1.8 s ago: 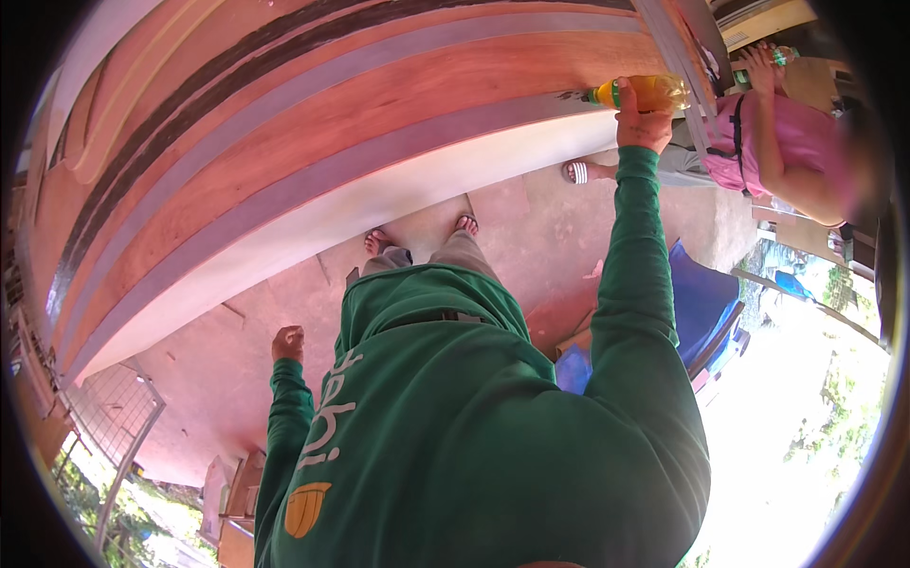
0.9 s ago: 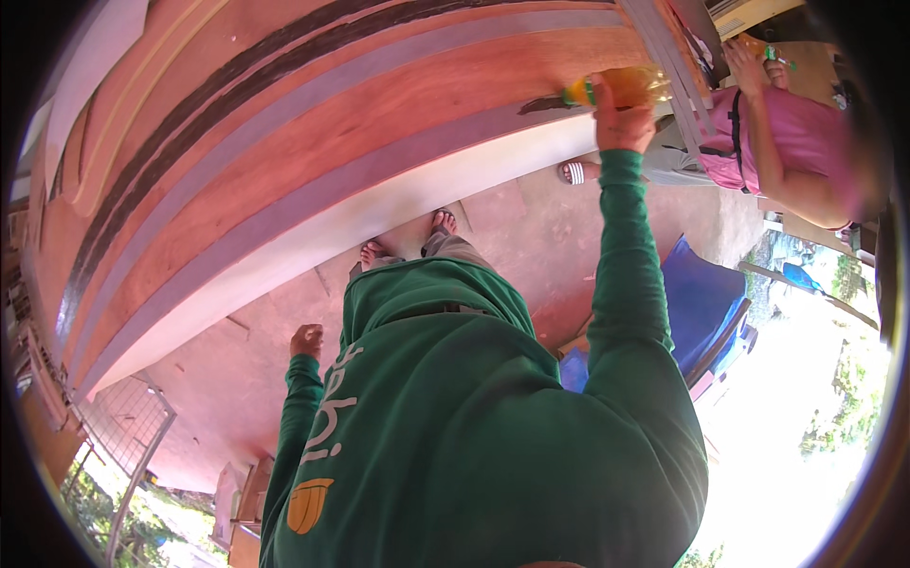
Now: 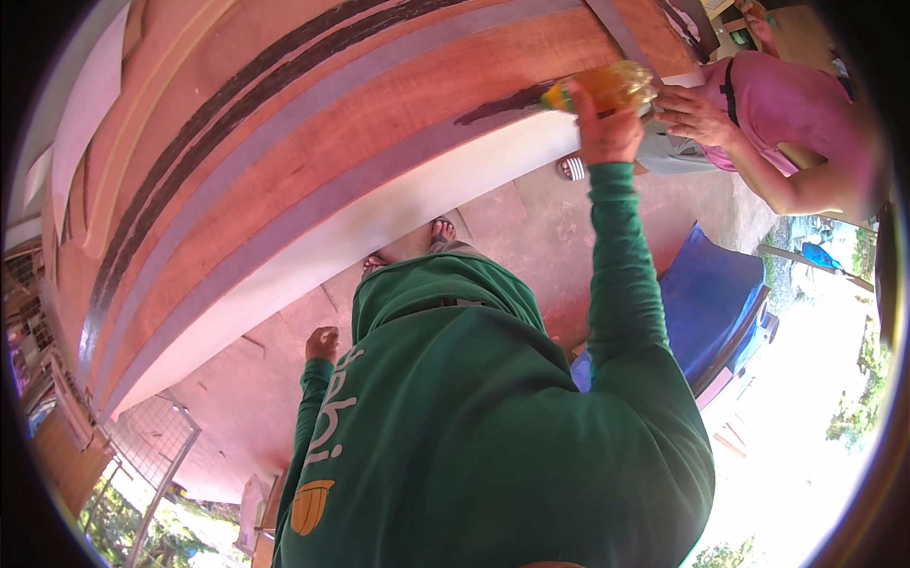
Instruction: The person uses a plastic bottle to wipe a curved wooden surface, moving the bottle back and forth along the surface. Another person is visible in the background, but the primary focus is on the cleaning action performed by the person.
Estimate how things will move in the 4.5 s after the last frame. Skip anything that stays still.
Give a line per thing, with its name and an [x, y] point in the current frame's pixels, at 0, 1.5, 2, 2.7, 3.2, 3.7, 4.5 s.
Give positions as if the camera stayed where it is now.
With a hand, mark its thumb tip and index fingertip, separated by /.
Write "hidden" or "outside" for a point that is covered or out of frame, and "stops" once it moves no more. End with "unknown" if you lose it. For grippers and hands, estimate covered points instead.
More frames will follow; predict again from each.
plastic bottle of amber liquid with green cap: [601, 89] [559, 93] [527, 98] [562, 86] [536, 93] [601, 69] [564, 72]
left hand: [335, 330]/[333, 329] [337, 344]/[336, 342] [331, 340]/[331, 340] [339, 343]/[337, 349] [341, 345]/[340, 354] [336, 338]/[337, 349] [345, 339]/[344, 348]
right hand: [570, 86]/[595, 86] [520, 97]/[556, 87] [487, 106]/[531, 90] [523, 85]/[549, 88] [499, 99]/[536, 87] [569, 62]/[606, 61] [524, 71]/[551, 67]

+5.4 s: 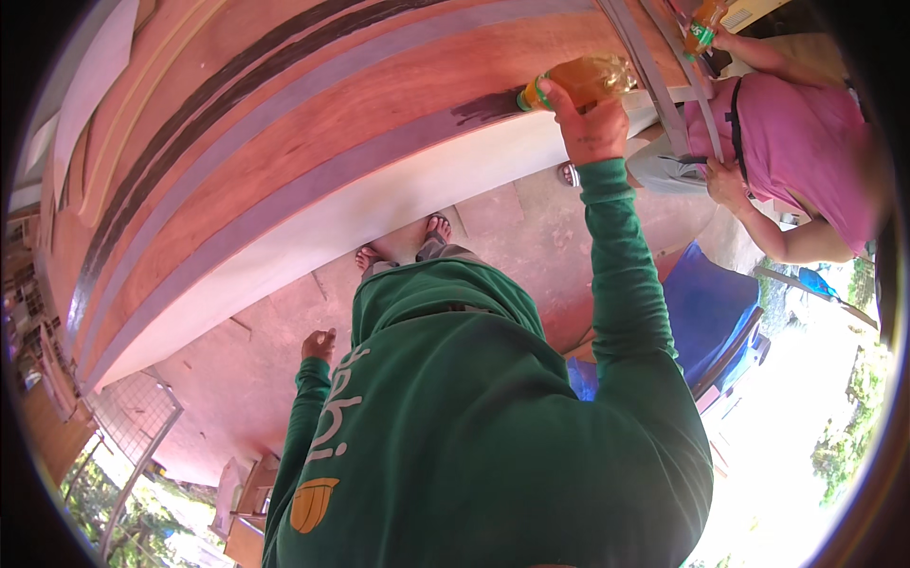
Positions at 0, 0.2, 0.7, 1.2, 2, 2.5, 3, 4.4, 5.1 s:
plastic bottle of amber liquid with green cap: [577, 84] [634, 69] [492, 106] [534, 96] [523, 95] [516, 81] [509, 78] [511, 82] [475, 95]
left hand: [333, 329]/[330, 340] [332, 319]/[331, 330] [338, 326]/[336, 336] [283, 337]/[284, 346] [293, 330]/[294, 337] [296, 322]/[298, 331] [295, 332]/[299, 344] [289, 336]/[292, 349] [290, 336]/[292, 339]
right hand: [550, 84]/[576, 82] [602, 60]/[627, 67] [460, 114]/[495, 99] [498, 91]/[534, 91] [487, 94]/[525, 91] [474, 79]/[512, 84] [467, 77]/[509, 73] [476, 78]/[513, 74] [438, 99]/[485, 87]

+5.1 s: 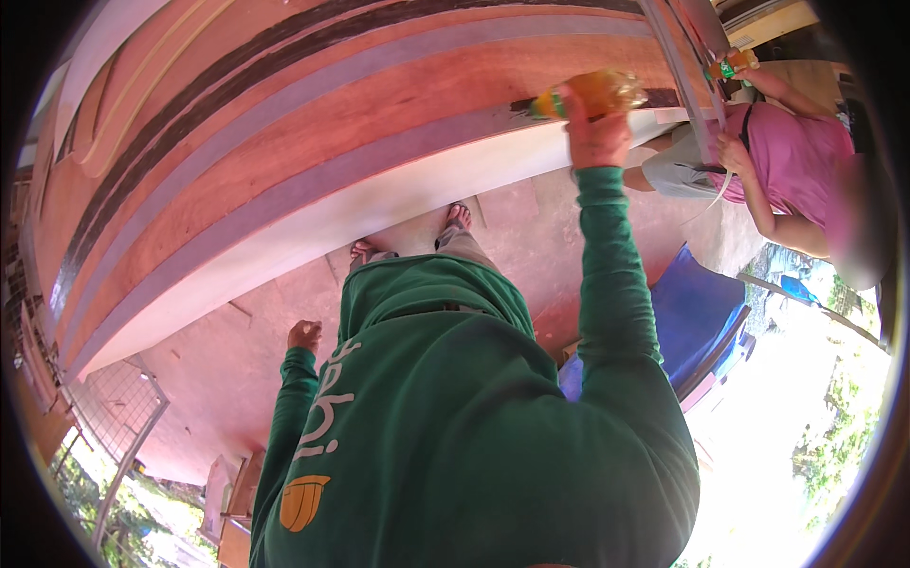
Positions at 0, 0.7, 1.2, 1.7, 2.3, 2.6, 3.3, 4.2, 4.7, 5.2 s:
plastic bottle of amber liquid with green cap: [589, 97] [576, 105] [628, 101] [605, 98] [596, 95] [608, 89] [552, 92] [550, 94] [485, 104] [472, 112]
left hand: [318, 323]/[319, 327] [311, 328]/[313, 323] [307, 327]/[310, 320] [314, 326]/[315, 319] [310, 333]/[312, 329] [307, 333]/[308, 328] [300, 340]/[302, 335] [293, 347]/[294, 342] stops
right hand: [563, 93]/[591, 91] [546, 97]/[569, 98] [599, 91]/[618, 99] [574, 89]/[597, 92] [571, 87]/[599, 92] [581, 83]/[607, 86] [516, 90]/[557, 80] [521, 87]/[554, 86] [455, 106]/[489, 98] [440, 108]/[487, 94]

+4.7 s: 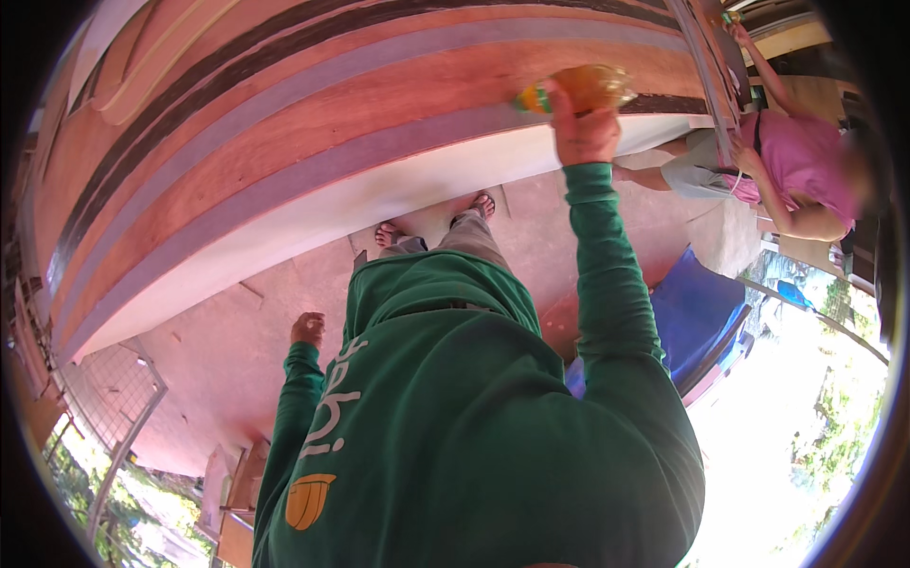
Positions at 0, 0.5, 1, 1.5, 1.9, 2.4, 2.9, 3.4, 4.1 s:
plastic bottle of amber liquid with green cap: [577, 89] [565, 94] [573, 87] [615, 89] [581, 105] [632, 100] [666, 107] [660, 111] [675, 118]
left hand: [320, 322]/[322, 317] [319, 326]/[321, 321] [319, 320]/[320, 314] [319, 319]/[319, 315] [322, 327]/[321, 324] [328, 318]/[327, 314] [357, 328]/[357, 320] [390, 327]/[389, 326] [385, 361]/[383, 360]
right hand: [554, 86]/[577, 85] [542, 86]/[575, 82] [549, 80]/[573, 85] [586, 78]/[618, 81] [561, 94]/[586, 95] [615, 94]/[637, 98] [642, 98]/[657, 101] [648, 99]/[667, 96] [657, 106]/[657, 111]

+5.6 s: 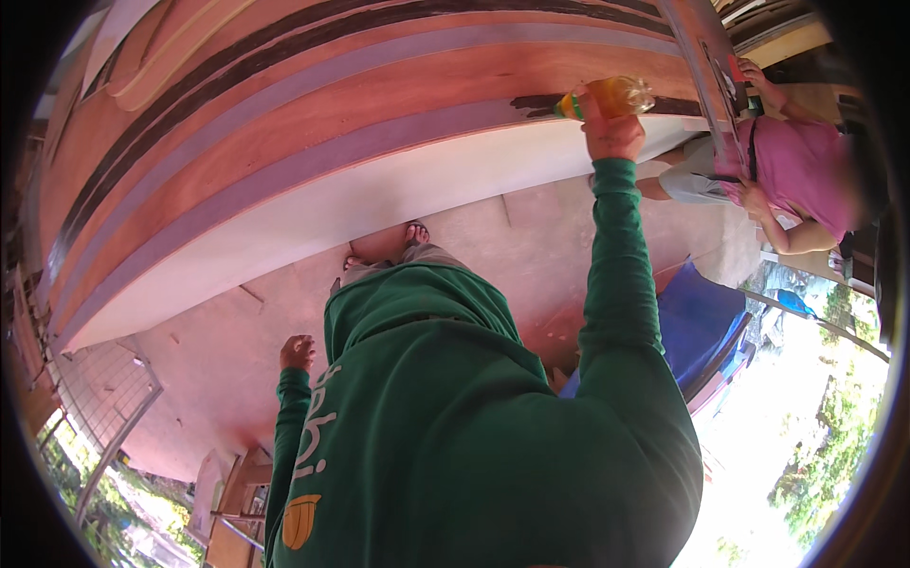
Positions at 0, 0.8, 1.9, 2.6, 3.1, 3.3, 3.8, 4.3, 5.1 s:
plastic bottle of amber liquid with green cap: [606, 99] [614, 102] [608, 108] [609, 107] [622, 96] [619, 95] [573, 96] [534, 97] [537, 91]
left hand: [308, 338]/[308, 339] [334, 338]/[333, 340] [306, 328]/[307, 328] [293, 317]/[293, 318] [299, 312]/[299, 313] [315, 319]/[314, 319] [322, 330]/[324, 329] [292, 342]/[294, 341] [270, 348]/[271, 344]
right hand: [584, 90]/[598, 101] [593, 96]/[605, 104] [576, 98]/[587, 114] [574, 98]/[591, 113] [595, 88]/[609, 95] [589, 87]/[602, 98] [543, 92]/[560, 98] [507, 88]/[526, 100] [512, 83]/[532, 97]

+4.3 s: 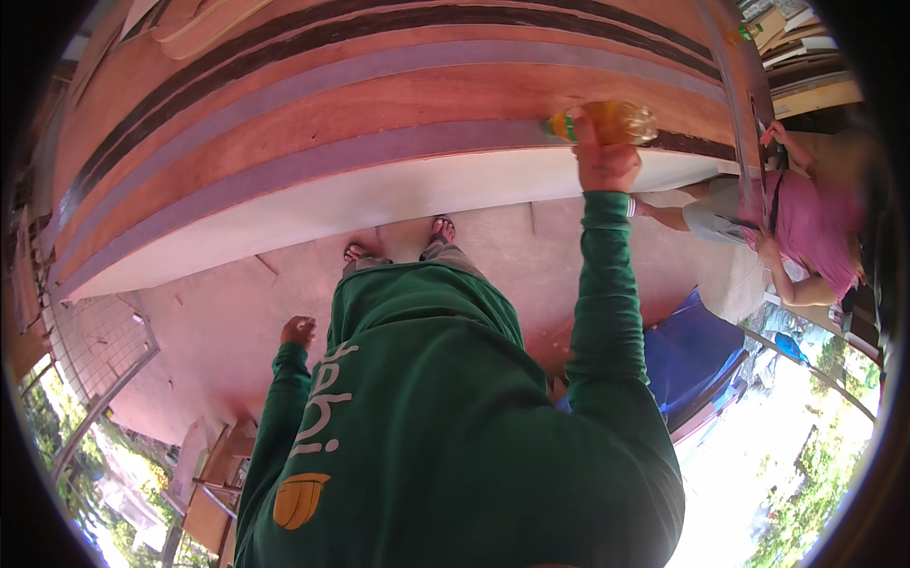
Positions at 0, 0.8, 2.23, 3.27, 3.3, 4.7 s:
plastic bottle of amber liquid with green cap: [603, 124] [607, 118] [577, 108] [548, 118] [537, 117] [581, 112]
left hand: [311, 322]/[312, 321] [287, 325]/[287, 321] [287, 317]/[290, 315] [282, 345]/[284, 342] [284, 345]/[286, 343] [293, 329]/[295, 324]
right hand: [583, 111]/[593, 124] [587, 108]/[598, 122] [551, 105]/[571, 116] [525, 110]/[544, 121] [519, 112]/[539, 123] [562, 110]/[582, 119]

